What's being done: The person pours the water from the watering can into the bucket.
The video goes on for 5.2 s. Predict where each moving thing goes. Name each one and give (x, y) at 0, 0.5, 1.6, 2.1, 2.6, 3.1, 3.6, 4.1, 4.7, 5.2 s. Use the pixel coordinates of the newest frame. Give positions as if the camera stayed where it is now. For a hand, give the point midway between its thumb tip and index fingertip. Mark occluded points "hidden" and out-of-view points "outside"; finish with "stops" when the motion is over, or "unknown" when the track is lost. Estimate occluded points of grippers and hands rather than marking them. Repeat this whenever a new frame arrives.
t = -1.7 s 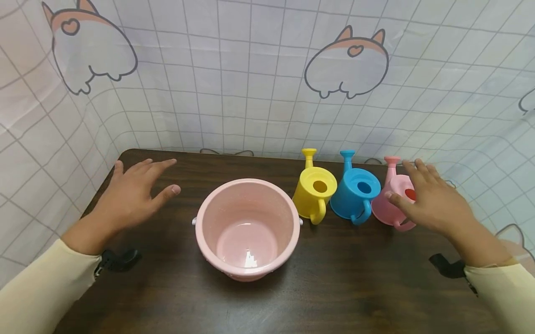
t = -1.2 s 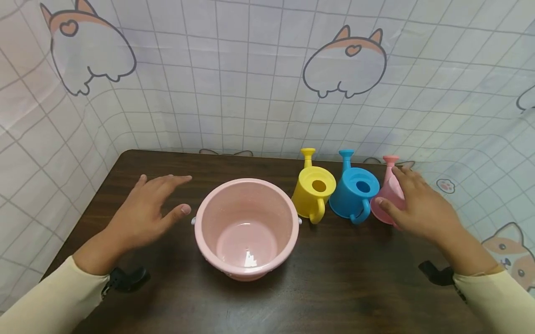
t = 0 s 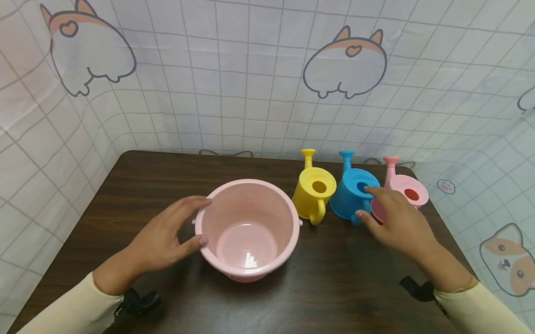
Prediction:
yellow watering can: (314, 192) (314, 192) (314, 192) (314, 191) (314, 191) (312, 191) (322, 184) (337, 180) (341, 187) (342, 193)
right hand: (356, 200) (343, 206) (317, 212) (314, 211) (320, 208) (326, 203) (342, 193) (359, 187) (367, 190) (372, 193)

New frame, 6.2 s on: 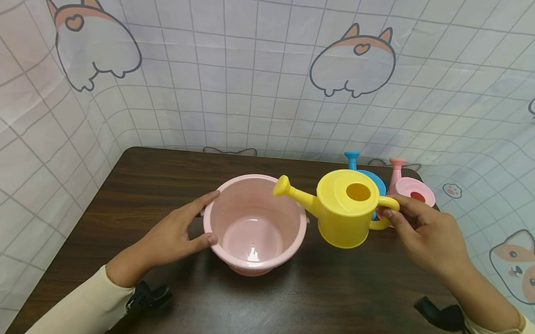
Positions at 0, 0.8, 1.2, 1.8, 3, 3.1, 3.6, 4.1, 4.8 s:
right hand: (378, 207) (373, 203) (372, 198) (369, 193) (365, 187) (365, 187) (361, 184) stops

